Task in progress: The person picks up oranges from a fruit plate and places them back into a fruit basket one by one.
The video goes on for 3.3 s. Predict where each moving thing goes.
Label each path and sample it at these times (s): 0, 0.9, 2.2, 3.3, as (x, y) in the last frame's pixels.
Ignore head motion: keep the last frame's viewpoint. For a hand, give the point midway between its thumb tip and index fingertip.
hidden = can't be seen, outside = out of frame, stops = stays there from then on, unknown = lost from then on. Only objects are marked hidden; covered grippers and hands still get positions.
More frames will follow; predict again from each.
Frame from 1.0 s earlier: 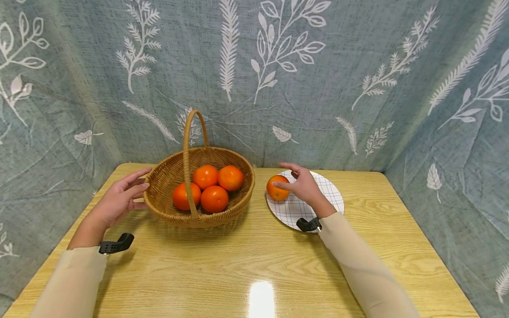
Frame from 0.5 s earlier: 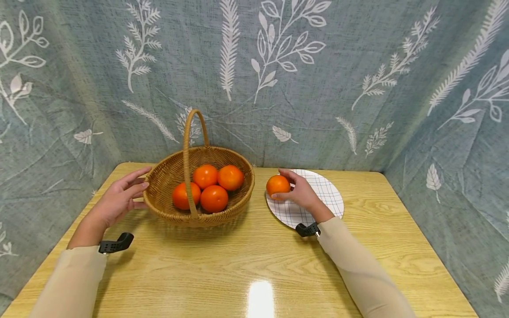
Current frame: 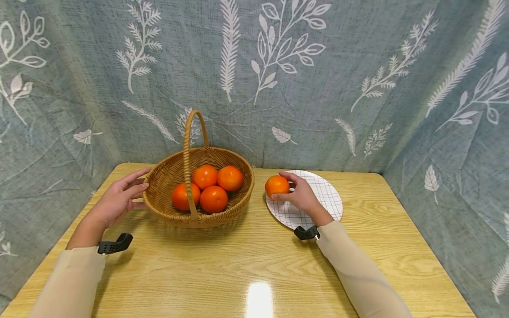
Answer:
orange: (277, 187) (259, 167) (185, 167) (175, 173)
right hand: (265, 183) (248, 163) (178, 162) (177, 171)

